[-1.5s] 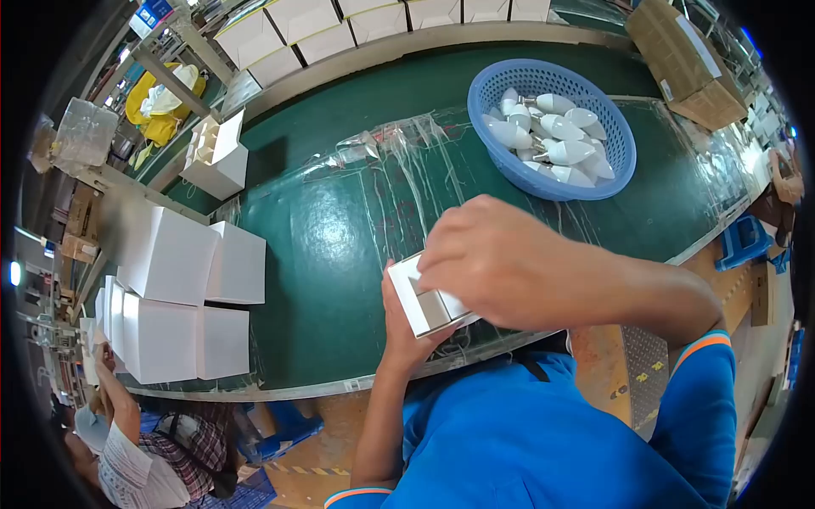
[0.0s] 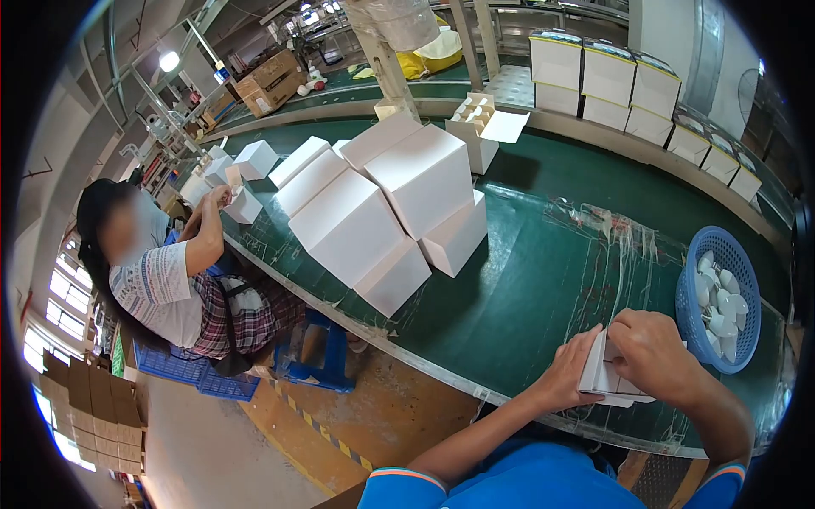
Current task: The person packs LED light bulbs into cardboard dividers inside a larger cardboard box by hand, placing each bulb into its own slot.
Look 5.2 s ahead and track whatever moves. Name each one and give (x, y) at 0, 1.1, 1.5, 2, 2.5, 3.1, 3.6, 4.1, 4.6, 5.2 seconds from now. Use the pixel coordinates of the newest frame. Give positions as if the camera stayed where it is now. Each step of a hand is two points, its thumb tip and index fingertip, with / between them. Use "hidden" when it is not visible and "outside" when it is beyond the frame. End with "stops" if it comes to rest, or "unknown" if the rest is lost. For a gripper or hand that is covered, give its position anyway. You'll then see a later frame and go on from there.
white cardboard box with dividers: (609, 369) (627, 364) (627, 364) (630, 365) (625, 360) stops
right hand: (618, 358)/(619, 345) (660, 391)/(661, 377) (657, 395)/(661, 390) (662, 387)/(665, 375) (640, 393)/(642, 382) (639, 396)/(641, 384) (639, 391)/(642, 381) (640, 392)/(643, 384) (634, 394)/(640, 387) (619, 389)/(620, 378)

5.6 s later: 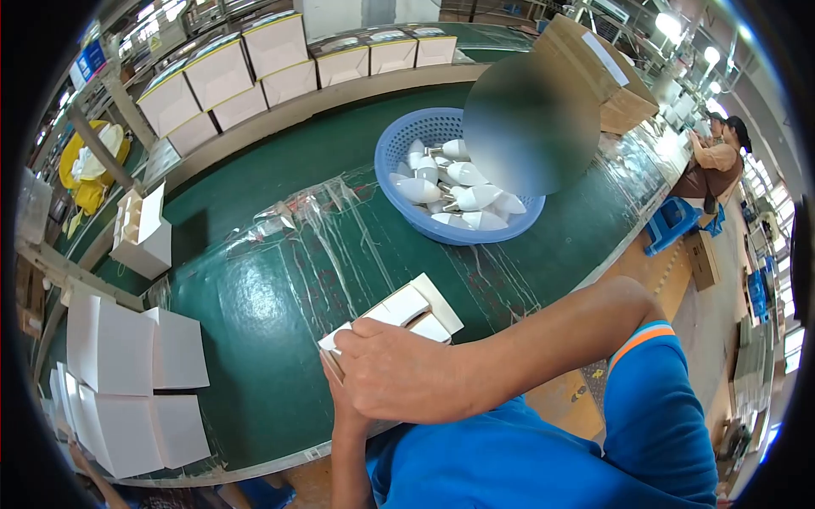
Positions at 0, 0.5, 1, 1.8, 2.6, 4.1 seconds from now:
white cardboard box with dividers: (392, 331) (392, 329) (371, 377) (408, 390) (409, 395) (407, 386)
left hand: (395, 359)/(345, 334) (382, 374)/(341, 349) (389, 406)/(358, 379) (380, 372)/(373, 334) (378, 379)/(397, 364) (371, 349)/(378, 326)
right hand: (383, 394)/(381, 376) (368, 393)/(355, 372) (435, 360)/(420, 360) (422, 332)/(404, 319) (438, 357)/(429, 348) (419, 339)/(414, 336)

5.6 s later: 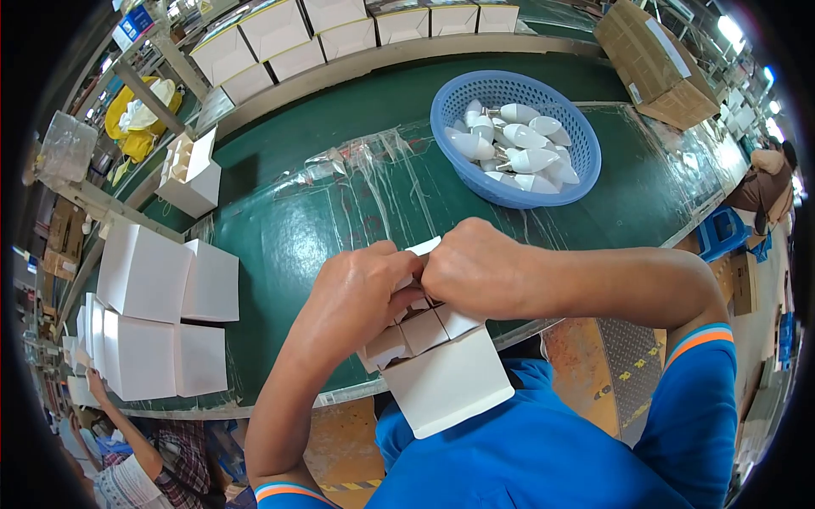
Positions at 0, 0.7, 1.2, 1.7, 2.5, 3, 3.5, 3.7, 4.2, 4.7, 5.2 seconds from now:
white cardboard box with dividers: (436, 338) (426, 330) (461, 326) (440, 336) (415, 350) (416, 345) (423, 343) (422, 340) (414, 337) (428, 338) (432, 327)
left hand: (415, 292)/(411, 278) (415, 290)/(412, 277) (394, 337)/(403, 305) (428, 362)/(423, 315) (398, 360)/(385, 326) (394, 368)/(382, 330) (391, 358)/(377, 322) (392, 354)/(381, 317) (387, 356)/(379, 327) (386, 359)/(381, 329) (392, 368)/(381, 329)
right hand: (450, 289)/(456, 284) (496, 246)/(487, 235) (577, 168)/(536, 94) (614, 345)/(485, 261) (413, 331)/(412, 321) (410, 307)/(408, 297) (407, 305)/(410, 300) (407, 303)/(411, 297) (412, 296)/(412, 291) (412, 302)/(412, 295) (520, 128)/(516, 105)

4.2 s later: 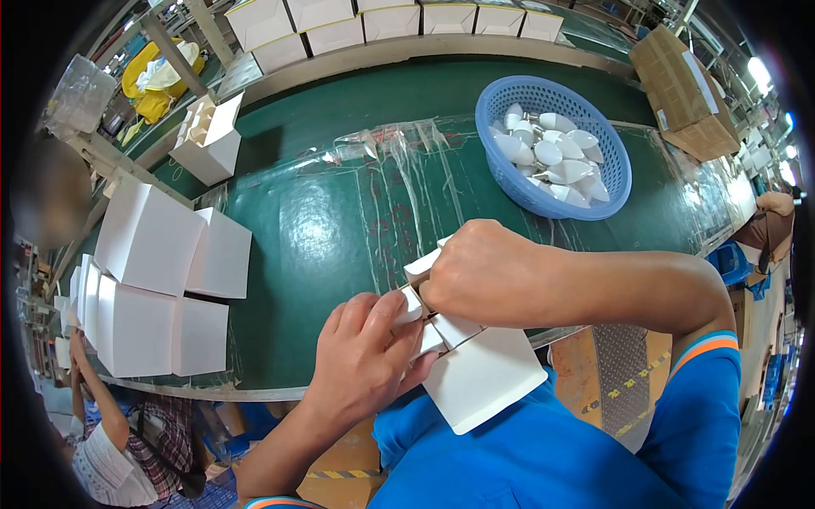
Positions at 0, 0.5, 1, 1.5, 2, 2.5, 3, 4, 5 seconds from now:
white cardboard box with dividers: (465, 338) (478, 340) (488, 330) (492, 326) (466, 350) (447, 352) (465, 336) (467, 331) (387, 328)
left hand: (416, 353)/(413, 322) (414, 356)/(415, 325) (420, 366)/(416, 326) (384, 368)/(387, 332) (381, 357)/(387, 313) (369, 354)/(363, 310) (380, 350)/(375, 309) (382, 350)/(377, 307) unknown
right hand: (451, 294)/(450, 289) (448, 300)/(447, 292) (571, 140)/(568, 117) (611, 372)/(563, 347) (532, 397)/(500, 387) (404, 340)/(403, 335) (422, 322)/(427, 316) (425, 319)/(437, 317) unknown

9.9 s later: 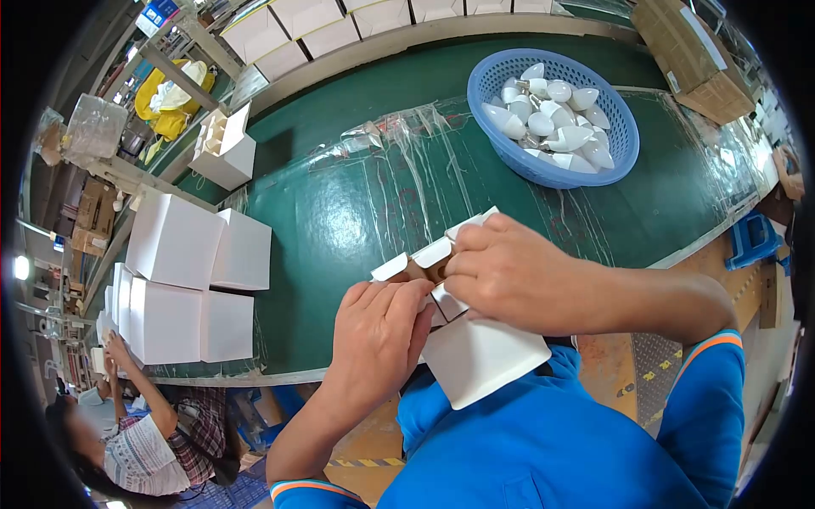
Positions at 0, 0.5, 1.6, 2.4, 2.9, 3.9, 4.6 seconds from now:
white cardboard box with dividers: (458, 305) (456, 309) (458, 309) (470, 301) (481, 300) (467, 285) (472, 285)
left hand: (425, 307)/(427, 289) (419, 290)/(421, 282) (415, 302)/(417, 296) (449, 352)/(464, 331) (449, 326)/(469, 297) (446, 307)/(454, 291) (446, 309)/(452, 295)
right hand: (472, 301)/(466, 293) (469, 299)/(474, 292) (474, 307)/(474, 295) (510, 338)/(512, 322) (501, 297)/(501, 287) (496, 298)/(499, 287) (474, 288)/(476, 283)

